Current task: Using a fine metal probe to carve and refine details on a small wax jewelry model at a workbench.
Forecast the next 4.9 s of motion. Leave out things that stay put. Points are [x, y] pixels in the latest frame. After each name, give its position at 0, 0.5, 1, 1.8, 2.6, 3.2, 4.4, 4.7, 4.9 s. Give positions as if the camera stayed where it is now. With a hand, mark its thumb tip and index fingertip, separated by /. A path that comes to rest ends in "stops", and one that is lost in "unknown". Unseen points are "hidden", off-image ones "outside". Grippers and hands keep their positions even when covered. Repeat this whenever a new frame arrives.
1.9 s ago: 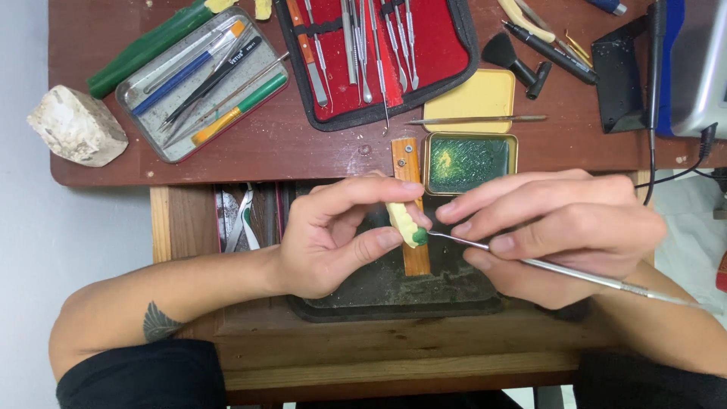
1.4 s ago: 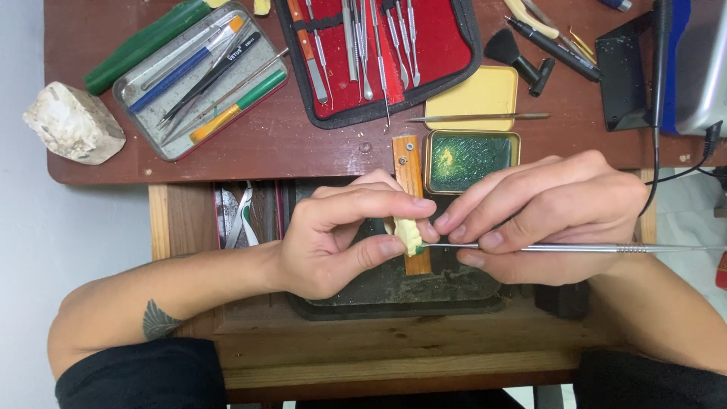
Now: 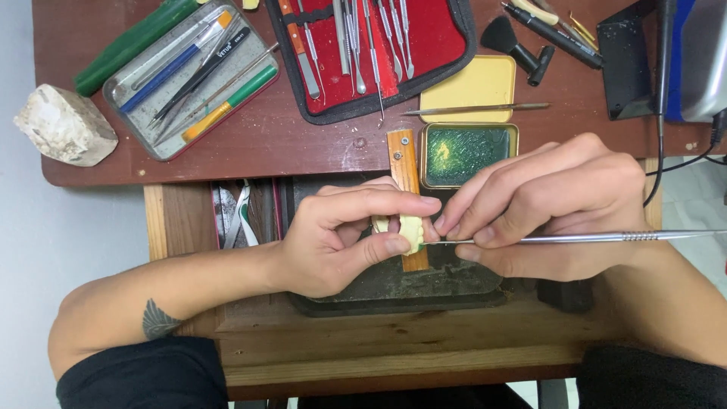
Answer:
yellow dental model with green wax: [411, 233] [402, 208] [419, 231] [423, 235] [413, 213] [415, 219] [395, 198] [387, 195] [384, 192]
double-ended metal wax carver: [565, 239] [532, 225] [510, 242] [502, 264] [527, 224] [513, 239] [567, 250] [539, 248] [532, 258]
left hand: [411, 241]/[432, 200] [400, 219]/[407, 193] [416, 239]/[431, 210] [424, 243]/[442, 215] [405, 212]/[416, 178] [406, 219]/[411, 192] [393, 217]/[387, 161] [391, 218]/[388, 169] [395, 221]/[387, 170]
right hand: [456, 263]/[505, 251] [441, 237]/[513, 228] [434, 242]/[502, 249] [439, 253]/[504, 265] [430, 238]/[510, 216] [438, 233]/[504, 238] [525, 227]/[514, 205] [447, 231]/[464, 219] [439, 240]/[455, 232]

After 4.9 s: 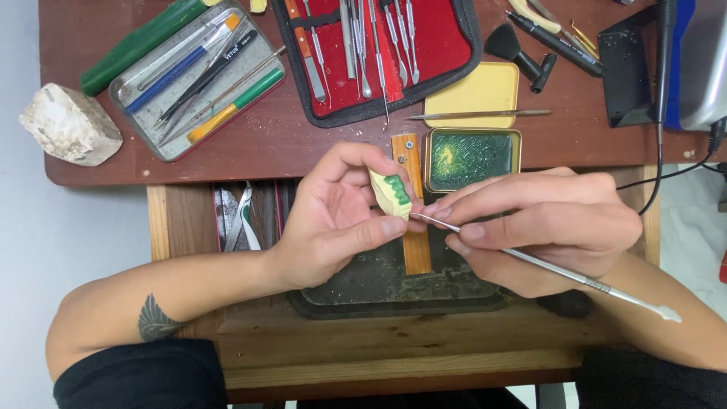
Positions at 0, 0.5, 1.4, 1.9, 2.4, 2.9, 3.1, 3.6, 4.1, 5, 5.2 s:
yellow dental model with green wax: [391, 195] [387, 202] [386, 211] [386, 213] [385, 213] [384, 214] [384, 215] [383, 202] [420, 228] [427, 241] [429, 243]
double-ended metal wax carver: [538, 262] [516, 278] [483, 281] [494, 279] [472, 281] [483, 281] [488, 281] [501, 282] [528, 249] [507, 273] [508, 275]
left hand: [401, 225]/[394, 174] [405, 233]/[395, 185] [405, 237]/[394, 199] [406, 243]/[391, 201] [403, 241]/[386, 205] [405, 239]/[382, 207] [406, 239]/[383, 207] [408, 245]/[379, 180] [426, 233]/[435, 190] [420, 246]/[453, 237] [420, 251]/[453, 241]
right hand: [445, 244]/[462, 236] [436, 243]/[446, 245] [439, 258]/[444, 258] [433, 265]/[438, 256] [433, 262]/[439, 262] [434, 264]/[438, 265] [433, 264]/[438, 266] [442, 257]/[447, 254] [434, 232]/[514, 238] [442, 248]/[494, 260] [447, 249]/[493, 262]

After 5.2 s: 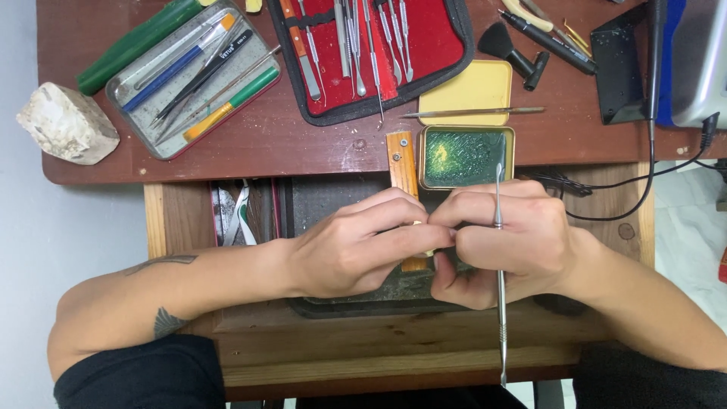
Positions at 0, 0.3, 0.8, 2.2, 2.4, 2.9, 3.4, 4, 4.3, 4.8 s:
yellow dental model with green wax: [424, 239] [425, 244] [421, 220] [424, 227] [426, 229] [427, 232] [423, 214] [423, 222] [417, 235] [402, 246]
double-ended metal wax carver: [501, 269] [505, 274] [545, 239] [501, 261] [503, 263] [505, 268] [576, 241] [567, 235] [561, 249] [611, 236]
left hand: [415, 246]/[447, 236] [416, 251]/[451, 242] [425, 255]/[426, 186] [429, 259]/[430, 200] [430, 263]/[432, 204] [434, 268]/[434, 207] [427, 259]/[425, 177] [404, 218]/[428, 185] [410, 239]/[413, 212] [404, 239]/[408, 216]
right hand: [441, 244]/[486, 256] [439, 251]/[493, 258] [443, 239]/[523, 222] [449, 246]/[488, 245] [448, 248]/[482, 249] [451, 249]/[486, 251] [455, 232]/[544, 224] [448, 211]/[556, 224] [437, 228]/[546, 224] [525, 211]/[534, 204]

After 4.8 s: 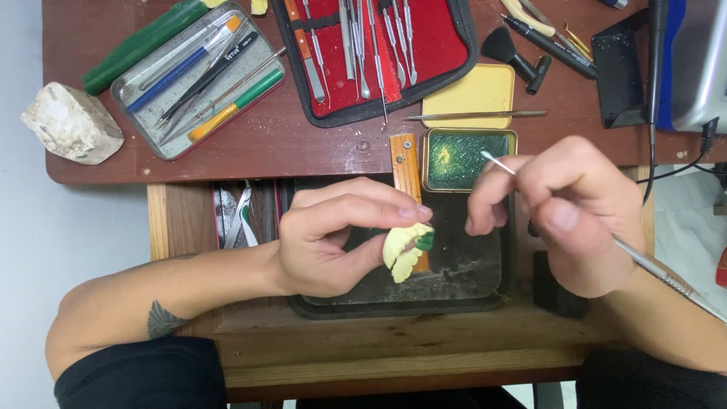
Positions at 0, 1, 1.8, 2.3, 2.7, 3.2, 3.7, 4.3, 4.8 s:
double-ended metal wax carver: [613, 239] [576, 265] [584, 250] [581, 257] [580, 249] [580, 263] [577, 266] [578, 259] [569, 239]
right hand: [528, 213]/[537, 206] [468, 260]/[486, 257] [475, 250]/[505, 260] [472, 256]/[503, 262] [466, 265]/[499, 263] [474, 262]/[501, 266] [476, 266]/[498, 267] [470, 260]/[501, 264] [458, 250]/[485, 252]

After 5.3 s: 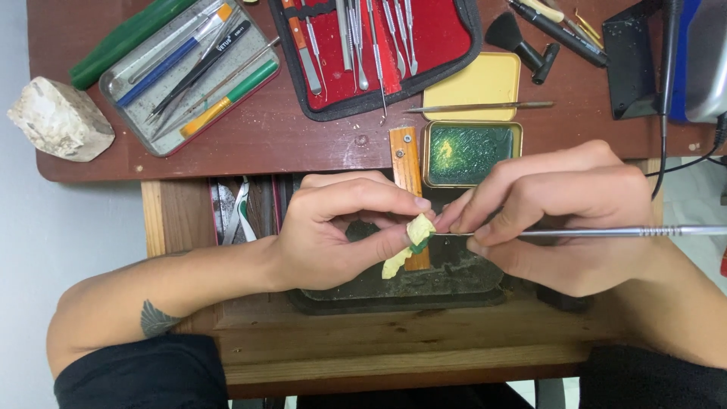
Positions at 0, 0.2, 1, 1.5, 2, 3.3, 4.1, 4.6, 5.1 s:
yellow dental model with green wax: [412, 241] [409, 228] [424, 250] [428, 268] [427, 270] [431, 251] [433, 253] [432, 254] [413, 244]
double-ended metal wax carver: [577, 233] [606, 236] [515, 236] [513, 253] [508, 250] [511, 247] [521, 252] [523, 254] [558, 210]
left hand: [418, 231]/[422, 206] [408, 222]/[409, 190] [416, 251]/[425, 243] [412, 263]/[430, 262] [419, 263]/[417, 264] [417, 253]/[403, 263] [415, 256]/[402, 268] [416, 258]/[398, 269] [420, 241]/[408, 220]
right hand: [461, 243]/[492, 249] [512, 231]/[506, 218] [432, 234]/[501, 250] [436, 255]/[494, 267] [432, 253]/[486, 261] [433, 255]/[496, 263] [439, 256]/[514, 263] [438, 258]/[514, 265] [452, 241]/[530, 208]

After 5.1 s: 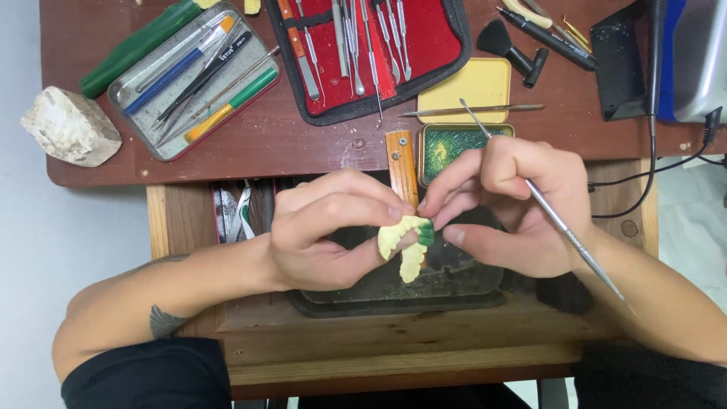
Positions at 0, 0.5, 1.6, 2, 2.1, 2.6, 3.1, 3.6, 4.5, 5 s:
yellow dental model with green wax: [408, 240] [423, 232] [424, 252] [424, 248] [423, 248] [418, 242] [416, 233] [414, 236] [419, 264] [419, 266]
double-ended metal wax carver: [545, 204] [535, 212] [480, 246] [476, 243] [475, 243] [505, 240] [529, 228] [541, 238] [514, 249] [519, 251]
left hand: [414, 237]/[402, 216] [418, 238]/[420, 197] [432, 245]/[423, 223] [431, 240]/[420, 224] [431, 238]/[420, 226] [430, 252]/[421, 223] [414, 222]/[423, 208] [412, 226]/[418, 212] [403, 236]/[433, 240] [400, 239]/[431, 241]
right hand: [446, 238]/[519, 203] [431, 224]/[520, 206] [438, 232]/[461, 237] [438, 233]/[459, 238] [435, 230]/[460, 240] [431, 237]/[494, 232] [435, 224]/[523, 231] [435, 231]/[530, 242] [440, 251]/[505, 258] [442, 252]/[510, 258]

